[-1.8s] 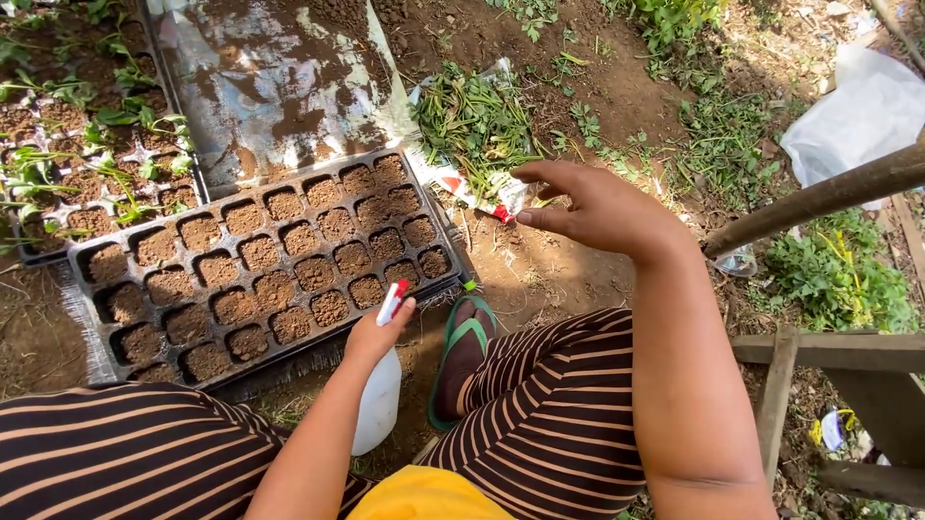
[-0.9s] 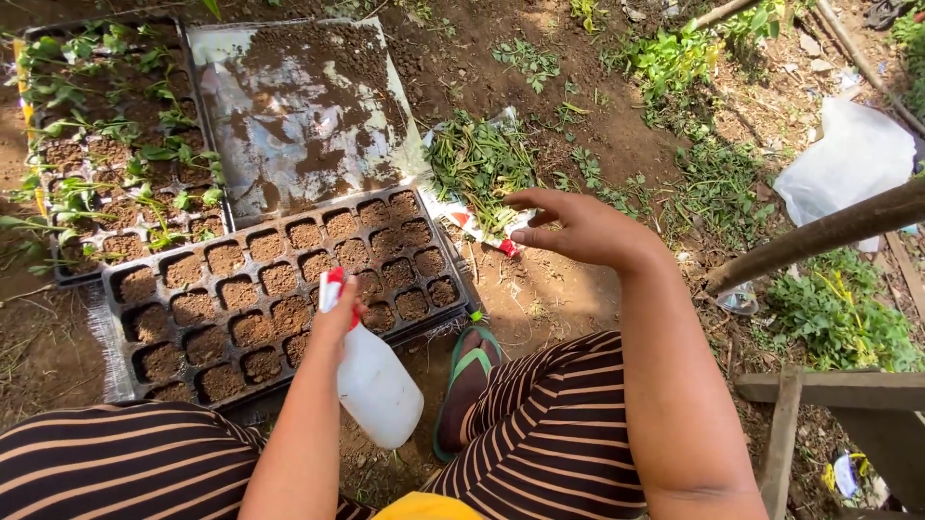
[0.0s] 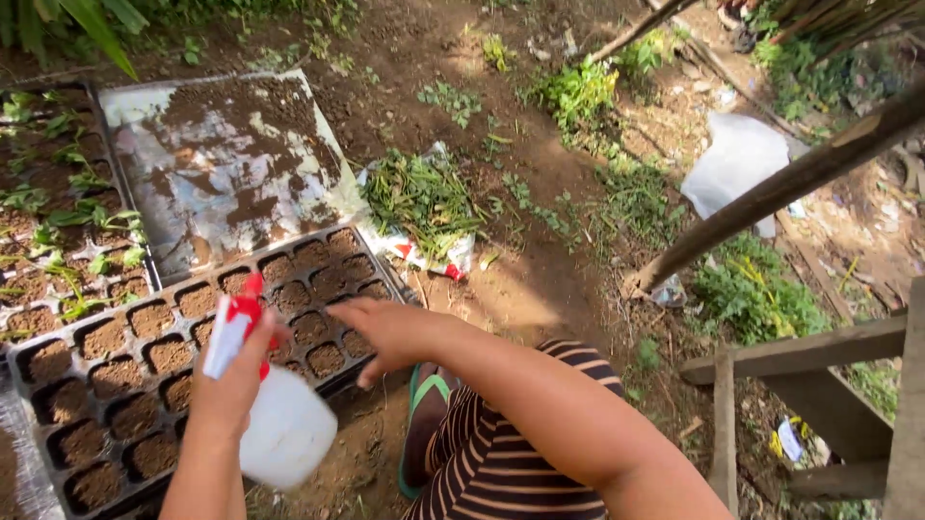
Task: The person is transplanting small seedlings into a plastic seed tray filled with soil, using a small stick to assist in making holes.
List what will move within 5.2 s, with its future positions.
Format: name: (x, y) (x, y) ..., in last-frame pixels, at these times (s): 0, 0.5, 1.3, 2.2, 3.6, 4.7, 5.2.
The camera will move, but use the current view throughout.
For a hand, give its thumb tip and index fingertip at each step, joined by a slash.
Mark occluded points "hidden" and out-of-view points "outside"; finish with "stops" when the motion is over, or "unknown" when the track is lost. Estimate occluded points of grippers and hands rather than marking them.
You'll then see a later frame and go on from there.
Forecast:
white spray bottle with red trigger: (275, 404) (408, 211) (505, 286) (501, 278) stops
large leafy seedling: hidden hidden hidden hidden (427, 287) (429, 233) (358, 204)
left hand: (266, 321)/(274, 317) (446, 256)/(347, 119) (318, 310)/(319, 302) (334, 297)/(338, 293) (302, 293)/(305, 288) (438, 229)/(436, 239) (362, 219)/(364, 227)
right hand: (373, 387)/(330, 306) (414, 275)/(390, 183) (486, 309)/(511, 295) (457, 333)/(461, 323) (432, 289)/(431, 276) (440, 240)/(441, 217) (388, 230)/(357, 190)

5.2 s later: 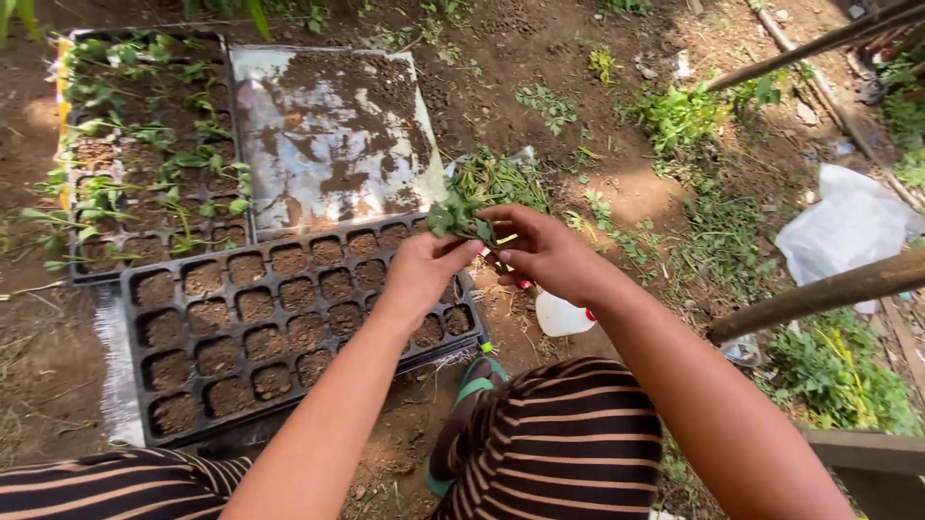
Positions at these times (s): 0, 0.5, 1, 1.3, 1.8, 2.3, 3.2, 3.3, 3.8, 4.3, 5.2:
tiny green seedling: hidden hidden (419, 256) (413, 256) (401, 252) (344, 261) (221, 280) (238, 270) (276, 233) (332, 222) (402, 209)
large leafy seedling: (460, 218) (380, 256) (406, 309) (400, 312) (373, 293) stops
small leafy seedling: hidden hidden (401, 359) (384, 365) (378, 348) (379, 343) (382, 334) stops
left hand: (480, 240)/(476, 246) (367, 279)/(369, 276) (371, 360)/(375, 355) (361, 377)/(364, 375) (354, 387)/(355, 385) (351, 386)/(356, 378) (264, 290)/(259, 270) (257, 286)/(253, 270) (299, 246)/(298, 241) (383, 203)/(381, 202) (394, 217)/(400, 206)
right hand: (505, 256)/(482, 212) (385, 278)/(374, 261) (410, 275)/(402, 266) (403, 273)/(397, 277) (398, 271)/(391, 269) (397, 280)/(394, 263) (462, 341)/(464, 332) (479, 311)/(481, 312) (470, 224)/(458, 225) (439, 211)/(439, 209) (425, 233)/(431, 238)

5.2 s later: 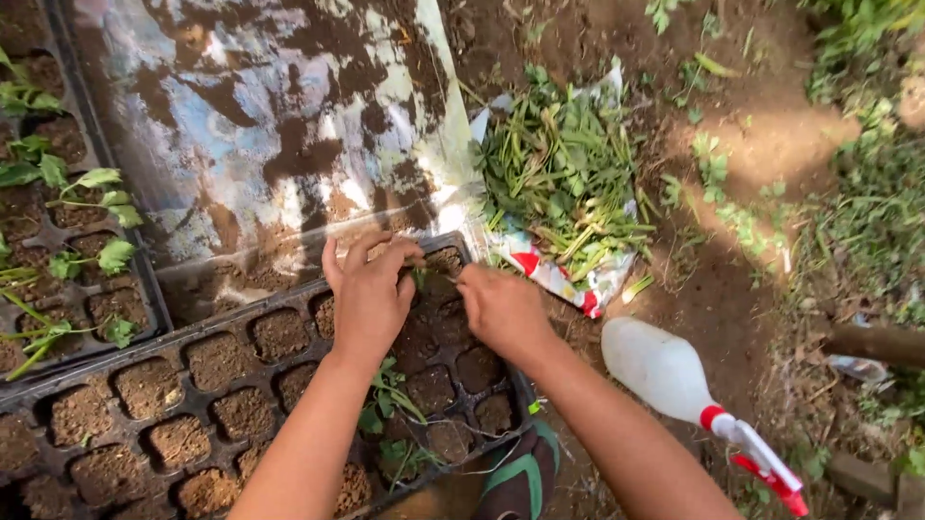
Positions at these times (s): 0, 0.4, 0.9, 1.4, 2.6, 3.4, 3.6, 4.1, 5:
small wooden stick: (451, 279) (445, 284) (447, 302) (445, 303) (442, 318) (400, 409) (421, 427) outside outside
tiny green seedling: (421, 274) (430, 271) (424, 272) (430, 283) (424, 281) (420, 249) stops
large leafy seedling: (386, 396) (386, 396) (386, 396) (386, 396) (386, 396) (369, 415) (378, 425) outside outside
left hand: (405, 273)/(416, 253) (422, 284)/(424, 260) (422, 291)/(420, 265) (416, 300)/(423, 272) (416, 304)/(419, 271) (323, 464)/(328, 454) (398, 490)/(399, 477) (333, 467)/(353, 470) outside
right hand: (462, 287)/(471, 289) (458, 291)/(463, 288) (466, 311)/(468, 306) (459, 309)/(456, 306) (465, 327)/(464, 321) (407, 430)/(410, 422) (417, 463)/(421, 451) outside outside

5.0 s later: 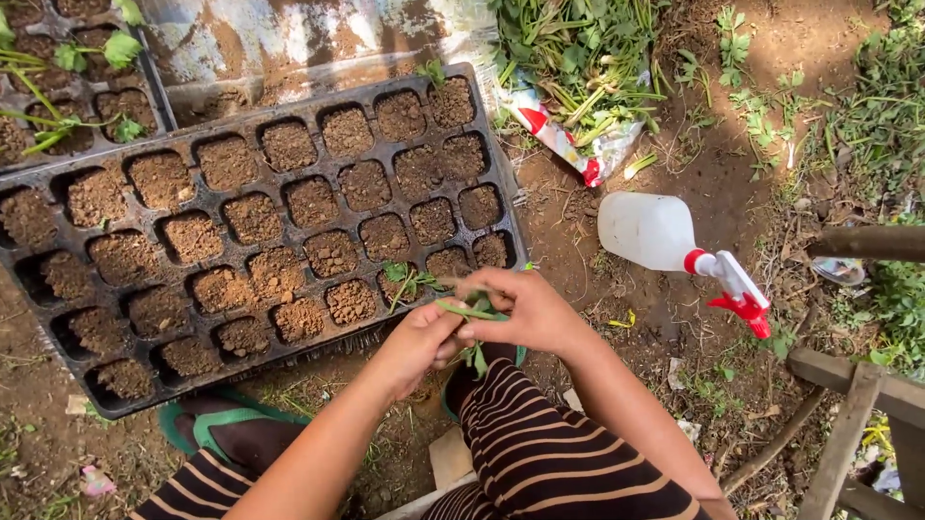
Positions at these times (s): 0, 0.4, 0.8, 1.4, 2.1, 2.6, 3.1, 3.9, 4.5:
small wooden stick: (460, 285) (503, 258) (600, 202) (580, 220) (654, 181) (473, 234) (413, 100) (412, 88) (411, 88)
large leafy seedling: (476, 313) (478, 299) (524, 232) (504, 252) (575, 168) (389, 224) (342, 64) (385, 87) (391, 91)
left hand: (459, 309)/(472, 314) (433, 303)/(449, 294) (407, 322)/(419, 311) (500, 299)/(483, 250) (360, 440)/(351, 428) (402, 216)/(419, 211) (349, 64)/(349, 57) (357, 88)/(378, 63) (355, 95)/(379, 68)
right hand: (465, 335)/(460, 296) (498, 274)/(491, 267) (581, 208)/(568, 201) (554, 229)/(543, 229) (624, 182)/(619, 173) (459, 240)/(455, 216) (440, 103)/(433, 102) (431, 91)/(433, 99) (429, 87)/(428, 98)

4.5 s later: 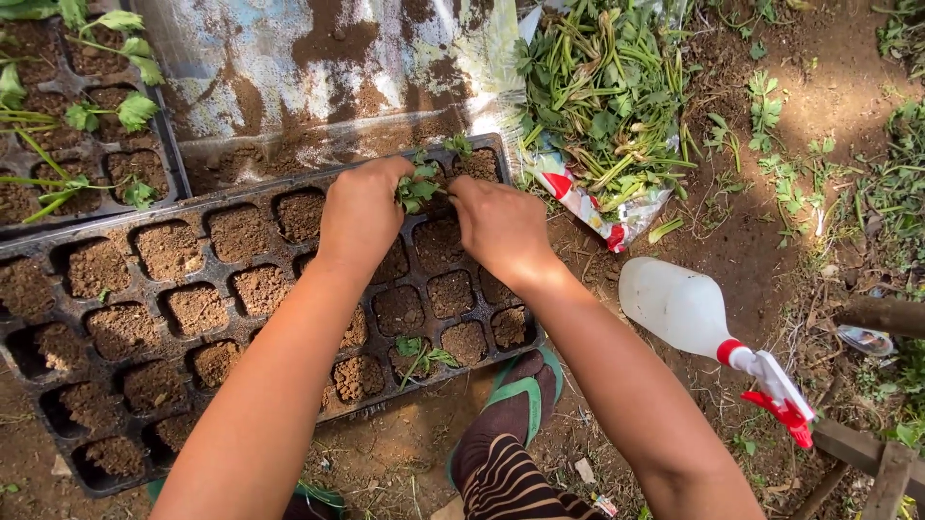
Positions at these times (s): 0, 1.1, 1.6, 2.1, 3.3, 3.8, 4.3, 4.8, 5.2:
small wooden stick: (444, 194) (514, 267) (493, 269) (390, 236) (381, 229) (376, 228) (370, 227) (380, 226) (437, 214)
large leafy seedling: (419, 185) (396, 161) stops
small leafy seedling: (423, 355) (423, 355) (423, 362) (315, 216) (346, 219) (352, 219) (354, 219) (363, 208) (369, 195)
left hand: (383, 197)/(410, 171) (400, 362)/(397, 358) (407, 386)/(405, 374) (327, 226)/(326, 211) (331, 238)/(331, 202) (333, 229)/(345, 212) (331, 224)/(340, 212) (333, 219)/(335, 207) (330, 236)/(320, 187)
right hand: (464, 196)/(461, 202) (533, 276)/(524, 270) (513, 277)/(504, 272) (411, 241)/(412, 236) (403, 230)/(407, 236) (393, 227)/(396, 231) (391, 226)/(392, 233) (408, 228)/(403, 235) (468, 220)/(463, 214)

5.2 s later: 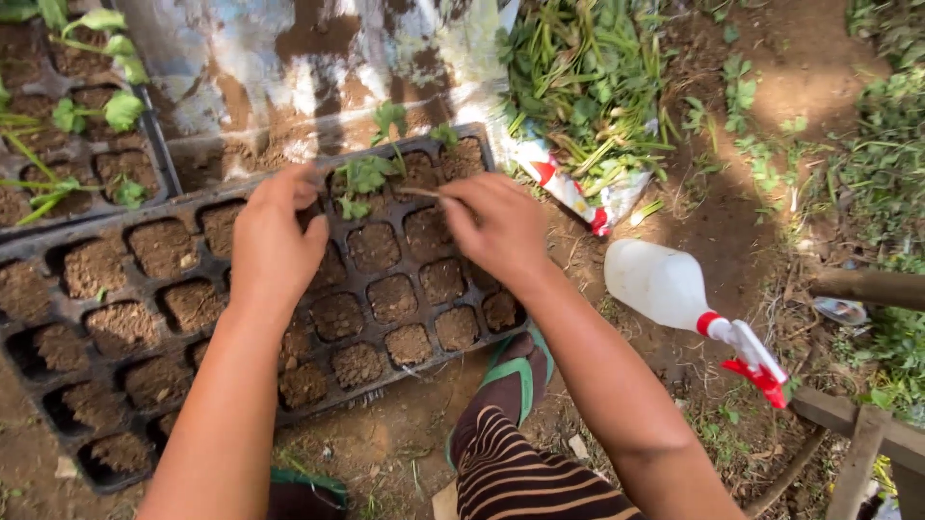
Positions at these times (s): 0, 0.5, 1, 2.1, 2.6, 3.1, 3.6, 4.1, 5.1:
small wooden stick: (421, 192) (670, 151) (617, 141) (435, 351) (284, 222) (283, 219) (298, 225) (278, 222) (271, 199)
short seedling stem: hidden hidden (614, 132) (376, 343) (196, 237) (247, 221) (272, 220) (270, 223) (272, 232)
right hand: (451, 197)/(446, 191) (661, 175)/(663, 163) (593, 150)/(601, 157) (402, 367)/(402, 350) (312, 225)/(314, 217) (296, 215)/(303, 215) (320, 220)/(323, 220) (295, 226)/(296, 218) (292, 188)/(299, 193)

